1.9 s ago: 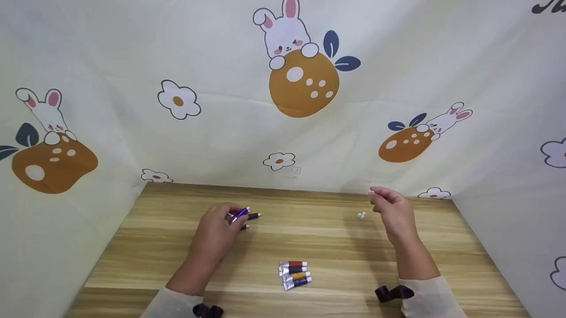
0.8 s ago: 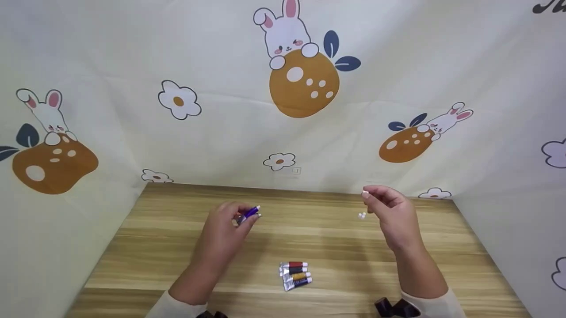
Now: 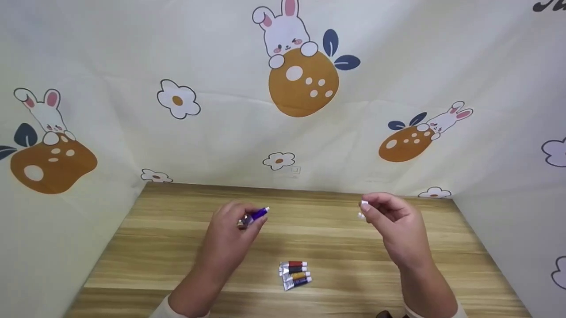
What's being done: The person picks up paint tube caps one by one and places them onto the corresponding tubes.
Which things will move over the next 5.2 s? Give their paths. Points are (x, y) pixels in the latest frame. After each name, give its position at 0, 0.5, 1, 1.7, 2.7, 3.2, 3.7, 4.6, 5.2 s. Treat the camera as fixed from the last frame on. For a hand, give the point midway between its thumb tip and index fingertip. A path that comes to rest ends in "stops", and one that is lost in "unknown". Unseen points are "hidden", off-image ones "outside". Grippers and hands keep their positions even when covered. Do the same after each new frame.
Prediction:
purple paint tube: (256, 216) (267, 222) (278, 232) (288, 247) (296, 255) stops
small white cap: (364, 203) (361, 213) (352, 225) (334, 240) (311, 254) stops
left hand: (261, 219) (271, 226) (281, 238) (291, 252) (300, 260) stops
right hand: (359, 206) (357, 216) (348, 229) (328, 245) (308, 258) (307, 257) (310, 261) (306, 254) (307, 257)

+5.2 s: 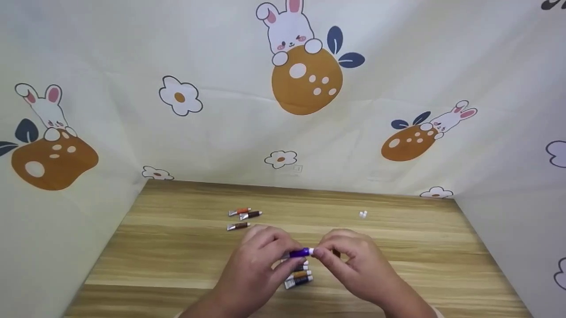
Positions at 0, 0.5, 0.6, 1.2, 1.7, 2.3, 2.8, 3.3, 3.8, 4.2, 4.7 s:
purple paint tube: (298, 254) (296, 249) (296, 250) (298, 255) (302, 245) (302, 240) (296, 243) (286, 248) (283, 252) (284, 253) (290, 256)
small white cap: (311, 252) (308, 246) (309, 247) (312, 254) (315, 244) (315, 239) (308, 241) (297, 246) (294, 252) (293, 253) (300, 256)
left hand: (301, 258) (299, 253) (300, 255) (301, 258) (301, 251) (295, 246) (287, 250) (279, 254) (275, 257) stops
right hand: (309, 256) (306, 257) (306, 256) (306, 257) (308, 248) (308, 242) (329, 213) (354, 196) (362, 205) (359, 213) (358, 218)

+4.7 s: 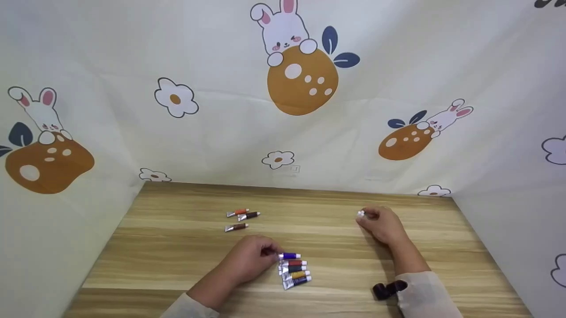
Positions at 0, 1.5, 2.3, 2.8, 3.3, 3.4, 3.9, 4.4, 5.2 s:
brown paint tube: (237, 227) hidden (237, 227) (237, 227) (244, 218) (248, 216) (265, 218) (279, 228) (299, 250)
small white cap: (363, 212) (367, 212) (372, 208) (373, 203) (377, 186) (377, 184) (371, 190) (366, 201) (339, 238)
left hand: (276, 259) (249, 230) (238, 231) (237, 233) (244, 222) (246, 221) (263, 222) (278, 232) (295, 255)
right hand: (357, 218) (362, 213) (366, 209) (368, 204) (372, 190) (373, 189) (366, 189) (361, 201) (340, 238)

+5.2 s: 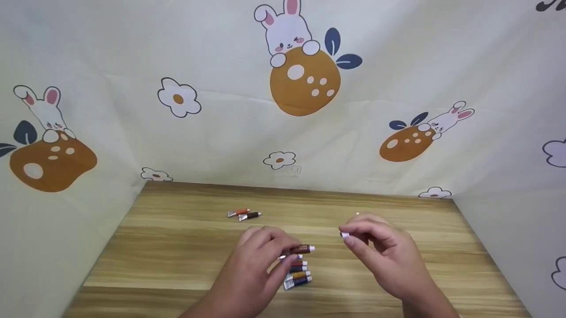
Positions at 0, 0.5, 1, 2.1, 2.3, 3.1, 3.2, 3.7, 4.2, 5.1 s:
brown paint tube: (301, 250) (305, 255) (307, 259) (306, 256) (304, 254) (305, 256) (305, 256) (306, 257) (306, 245) (280, 233)
small white cap: (345, 234) (331, 253) (322, 259) (320, 255) (318, 252) (319, 255) (319, 255) (319, 256) (319, 242) (290, 230)
left hand: (297, 254) (300, 260) (302, 265) (301, 261) (299, 260) (301, 261) (301, 261) (302, 262) (297, 252) (273, 239)
right hand: (341, 238) (324, 257) (319, 263) (326, 254) (321, 251) (313, 259) (313, 258) (313, 260) (315, 247) (353, 193)

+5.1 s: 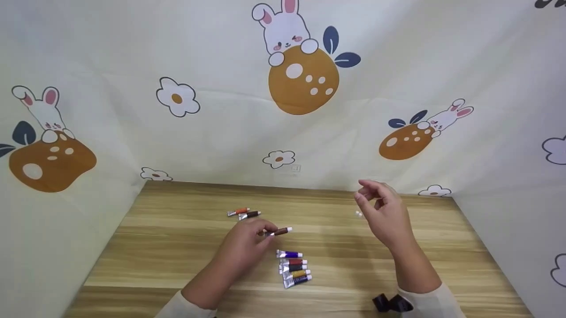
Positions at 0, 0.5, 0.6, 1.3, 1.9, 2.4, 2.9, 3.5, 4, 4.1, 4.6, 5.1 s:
brown paint tube: (279, 231) (271, 242) (271, 243) (281, 246) stops
small white cap: (290, 229) (281, 240) (281, 241) (291, 244) (295, 247) stops
small white cap: (361, 216) (361, 216) (361, 216) (360, 215) (358, 218) (356, 220) (356, 218) (356, 218) (356, 216) (356, 215) (357, 207) (356, 203)
left hand: (272, 238) (265, 247) (265, 248) (275, 252) (277, 251) (271, 243) (250, 218) (237, 217) (238, 221) (238, 222) (239, 221) (246, 218)
right hand: (353, 192) (357, 200) (358, 203) (354, 218) (351, 221) (349, 223) (351, 219) (352, 219) (353, 217) (353, 216) (352, 209) (351, 204)

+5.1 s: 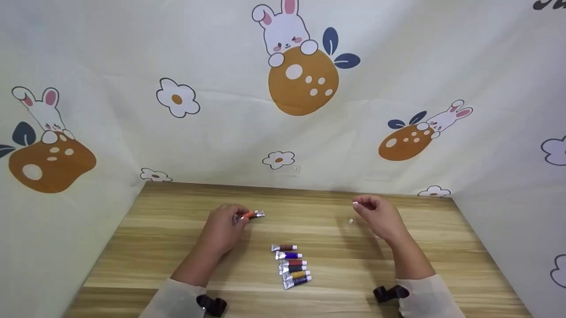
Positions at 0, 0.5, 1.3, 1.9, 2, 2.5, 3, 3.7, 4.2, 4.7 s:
orange paint tube: (247, 216) (256, 214) (273, 220) (280, 224) (282, 225) (289, 232) (296, 240) (302, 247) stops
small white cap: (356, 203) (352, 201) (348, 203) (342, 210) (341, 212) (336, 223) (327, 236) (315, 246) stops
left hand: (246, 219) (255, 218) (272, 224) (279, 228) (280, 229) (288, 236) (293, 246) (299, 253) stops
right hand: (350, 205) (346, 204) (341, 206) (336, 213) (336, 215) (330, 226) (321, 240) (310, 250) (313, 253) (318, 240)

